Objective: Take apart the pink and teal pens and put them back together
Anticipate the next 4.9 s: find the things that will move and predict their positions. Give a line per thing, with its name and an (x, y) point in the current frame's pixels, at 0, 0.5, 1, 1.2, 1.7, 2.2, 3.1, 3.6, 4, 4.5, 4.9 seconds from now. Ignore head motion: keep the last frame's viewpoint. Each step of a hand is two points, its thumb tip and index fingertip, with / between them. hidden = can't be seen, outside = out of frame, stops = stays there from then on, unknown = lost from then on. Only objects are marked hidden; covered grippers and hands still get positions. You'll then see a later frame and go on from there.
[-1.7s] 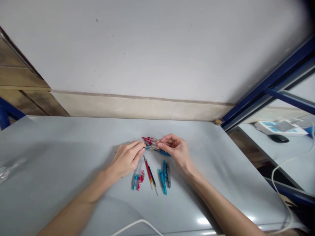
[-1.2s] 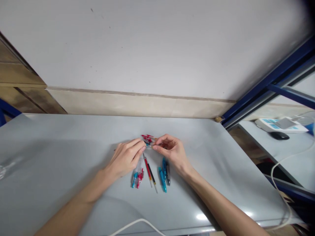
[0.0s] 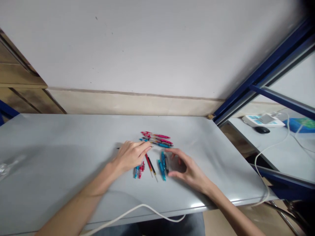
clear pen barrel with black clicker: (131, 147) (131, 147) (129, 144) (129, 144) (130, 143) (130, 141) (133, 143) (139, 146) (139, 144) (140, 142) (143, 138)
dark gray pen grip section: (167, 164) (181, 136) (158, 137) (158, 138) (159, 137) (160, 136) (152, 142) hidden hidden hidden (156, 138)
left hand: (148, 148)/(149, 150) (146, 147)/(147, 150) (144, 144)/(146, 145) (145, 144)/(147, 145) (145, 143)/(147, 143) (145, 142)/(148, 140) (149, 145)/(154, 134) (137, 150)/(160, 133) (139, 147)/(158, 134) (144, 146)/(159, 135) (143, 139)/(145, 139)
right hand: (168, 172)/(165, 150) (184, 129)/(173, 143) (161, 132)/(158, 136) (160, 132)/(156, 136) (161, 132)/(158, 136) (163, 131)/(161, 134) (156, 142)/(153, 144) (157, 144)/(151, 146) (156, 142)/(152, 143) (155, 140)/(154, 147) (159, 136)/(158, 142)

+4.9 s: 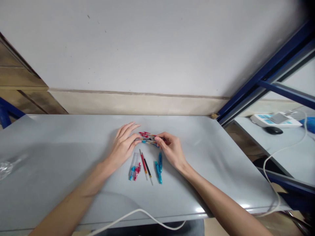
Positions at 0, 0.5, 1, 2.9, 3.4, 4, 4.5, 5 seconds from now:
clear pen barrel with black clicker: (139, 139) (140, 140) (142, 141) (146, 145) (146, 144) (145, 147) (146, 146) hidden
dark gray pen grip section: (153, 139) (154, 141) (154, 142) (161, 149) (160, 148) (162, 149) (163, 150) hidden
right hand: (156, 136)/(155, 142) (155, 137)/(158, 147) (156, 136)/(163, 148) (162, 142)/(167, 149) (160, 143)/(161, 148) (157, 147)/(158, 151) (142, 163)/(146, 161) (144, 158)/(148, 160)

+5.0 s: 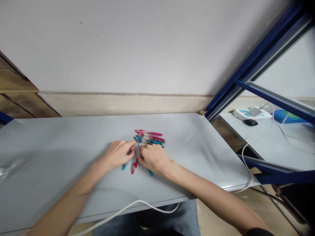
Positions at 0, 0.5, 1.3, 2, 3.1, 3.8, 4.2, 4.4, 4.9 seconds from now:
clear pen barrel with teal clicker: (126, 163) (125, 159) (132, 145) (130, 143) (123, 139) (127, 143) (129, 143) stops
red ink refill: hidden hidden (151, 132) (139, 140) (130, 135) (133, 139) hidden hidden hidden
left hand: (131, 150)/(130, 152) (130, 146)/(134, 146) (140, 143)/(142, 141) (140, 141)/(141, 142) (133, 136)/(133, 140) (136, 139)/(138, 142) (137, 140)/(137, 145) stops
right hand: (140, 154)/(144, 156) (142, 149)/(144, 151) (148, 131)/(147, 135) (142, 138)/(145, 140) (140, 157)/(141, 157) (155, 157)/(153, 162) (140, 163)/(138, 161) (138, 163)/(137, 163) (138, 159)/(137, 161)

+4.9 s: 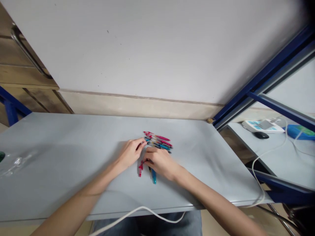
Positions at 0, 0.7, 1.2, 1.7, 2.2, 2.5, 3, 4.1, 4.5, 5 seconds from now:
clear pen barrel with teal clicker: (138, 147) (134, 145) (134, 145) (135, 145) (134, 147) (133, 148) (132, 149) (133, 148) (136, 149) (142, 145)
teal pen grip section: hidden (161, 158) (161, 158) (161, 158) (161, 158) (164, 157) (157, 142) (158, 143) (155, 147) (157, 145)
left hand: (146, 142)/(146, 148) (145, 144)/(147, 147) (145, 145)/(148, 148) (146, 145)/(148, 148) (152, 150)/(149, 152) (150, 149)/(151, 148) (148, 147)/(151, 147) (148, 146)/(148, 147) (146, 149)/(153, 143) (144, 148)/(158, 138)
right hand: (146, 162)/(145, 163) (157, 144)/(154, 144) (157, 145)/(155, 145) (156, 145)/(155, 146) (153, 146)/(153, 152) (158, 159)/(156, 154) (162, 137)/(161, 139) (162, 139)/(162, 144) (157, 148)/(156, 147) (160, 142)/(163, 152)

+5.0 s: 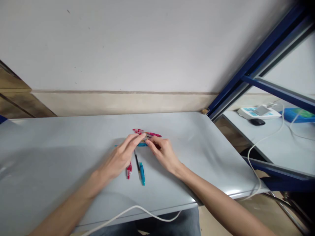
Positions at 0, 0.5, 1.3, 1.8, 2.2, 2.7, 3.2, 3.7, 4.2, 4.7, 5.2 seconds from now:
clear pen barrel with teal clicker: (128, 146) (128, 146) (132, 146) (132, 147) (134, 145) (139, 145) stops
teal pen grip section: (143, 144) (146, 146) (144, 144) (149, 142) (146, 148) (153, 151) (156, 150) stops
left hand: (131, 148)/(144, 136) (136, 148)/(139, 147) (137, 147)/(137, 147) (137, 146)/(138, 146) (136, 145)/(137, 143) (134, 144)/(138, 142) (121, 139)/(122, 143) (114, 144)/(110, 146) (110, 143)/(105, 144) (111, 138)/(109, 138) (117, 132)/(120, 134)
right hand: (147, 141)/(152, 151) (150, 139)/(155, 152) (149, 141)/(151, 146) (151, 137)/(154, 144) (148, 149)/(155, 153) (153, 154)/(161, 153) (163, 140)/(168, 142) (173, 127)/(181, 126) (172, 131)/(180, 129) (169, 122)/(169, 123) (167, 121)/(167, 124)

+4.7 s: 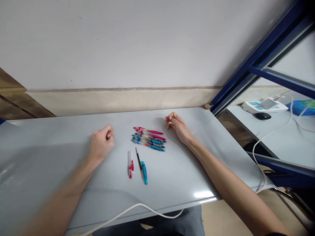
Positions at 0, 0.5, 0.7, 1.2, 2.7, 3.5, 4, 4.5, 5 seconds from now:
clear pen barrel with pink clicker: (130, 166) (130, 166) (130, 166) (130, 166) (127, 165) (123, 159) (127, 148) (128, 148) (127, 145)
black ink refill: (139, 162) (139, 162) (139, 162) (139, 162) (140, 160) (143, 153) (148, 137) (139, 141) (133, 141)
left hand: (112, 137)/(109, 137) (117, 131)/(120, 133) (117, 130)/(120, 131) (118, 133)/(124, 136) (130, 150)/(122, 159) (128, 146)/(120, 155) (132, 146)/(133, 147) (133, 147)/(135, 146) (133, 144)/(137, 142)
right hand: (170, 119)/(171, 120) (169, 118)/(169, 121) (168, 118)/(169, 119) (166, 121)/(171, 122) (136, 163)/(142, 160) (143, 153)/(145, 156) (147, 134)/(150, 140) (139, 142)/(140, 139) (140, 140)/(144, 143)

